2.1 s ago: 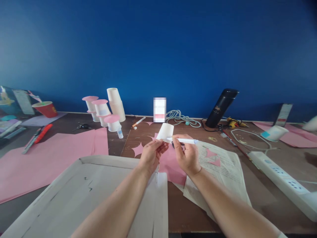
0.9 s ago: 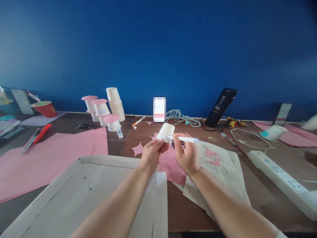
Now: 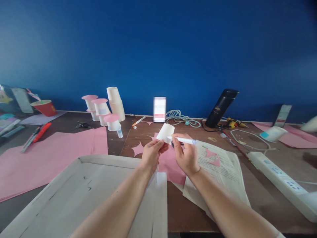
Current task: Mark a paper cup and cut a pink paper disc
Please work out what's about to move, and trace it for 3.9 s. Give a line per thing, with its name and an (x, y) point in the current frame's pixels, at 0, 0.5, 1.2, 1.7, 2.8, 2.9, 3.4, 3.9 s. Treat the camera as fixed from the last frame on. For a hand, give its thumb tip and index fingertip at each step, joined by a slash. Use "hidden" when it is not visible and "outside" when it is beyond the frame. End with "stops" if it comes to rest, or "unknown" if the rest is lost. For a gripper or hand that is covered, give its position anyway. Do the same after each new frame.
white paper cup: (166, 133) (165, 133) (164, 132) (164, 132) (162, 133) stops
left hand: (166, 140)/(165, 142) (166, 139)/(166, 143) (166, 139)/(165, 144) (165, 140)/(166, 146) (165, 141)/(165, 146) (164, 140)/(165, 145) (160, 137)/(160, 137) (164, 140)/(165, 144)
right hand: (175, 139)/(172, 137) (174, 140)/(171, 137) (172, 140)/(169, 138) (172, 140)/(168, 138) (173, 139)/(171, 137) (176, 138)/(173, 135) (180, 136)/(178, 131) (173, 140)/(171, 135)

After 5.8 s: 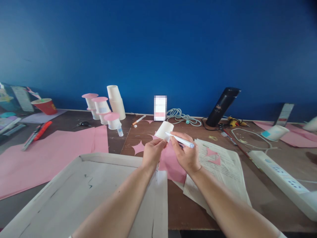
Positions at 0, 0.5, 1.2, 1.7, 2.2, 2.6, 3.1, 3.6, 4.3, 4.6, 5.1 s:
left hand: (166, 140)/(167, 146) (166, 139)/(167, 143) (166, 141)/(167, 145) (166, 140)/(167, 144) (166, 138)/(166, 140) (166, 138)/(166, 138) (167, 139)/(167, 143) stops

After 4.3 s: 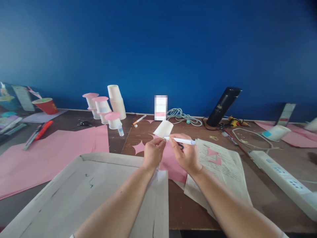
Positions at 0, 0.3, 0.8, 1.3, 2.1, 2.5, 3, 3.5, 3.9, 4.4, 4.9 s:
left hand: (167, 140)/(167, 146) (167, 140)/(167, 146) (167, 139)/(167, 145) (166, 139)/(167, 144) (167, 140)/(167, 146) (166, 139)/(167, 145) (162, 137)/(164, 137) (166, 137)/(167, 138) (168, 137)/(168, 138) (168, 139)/(168, 142) (168, 139)/(168, 145)
right hand: (172, 140)/(169, 138) (178, 137)/(175, 134) (175, 137)/(174, 135) (176, 136)/(174, 134) (175, 137)/(173, 135) (175, 137)/(173, 135) (176, 138)/(174, 135) (175, 138)/(172, 136) (173, 138)/(170, 137) stops

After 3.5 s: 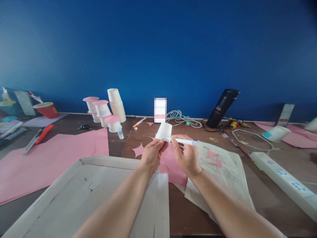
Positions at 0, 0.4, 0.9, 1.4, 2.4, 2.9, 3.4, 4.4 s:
left hand: (166, 139)/(166, 140) (167, 140)/(167, 141) (167, 141)/(168, 145) (167, 141)/(167, 147) (168, 140)/(168, 141) (160, 139)/(162, 139) stops
right hand: (174, 140)/(171, 138) (172, 141)/(169, 139) (172, 141)/(169, 139) (172, 141)/(168, 140) (173, 141)/(170, 139) (179, 137)/(177, 135) (176, 138)/(174, 136) (175, 140)/(172, 139)

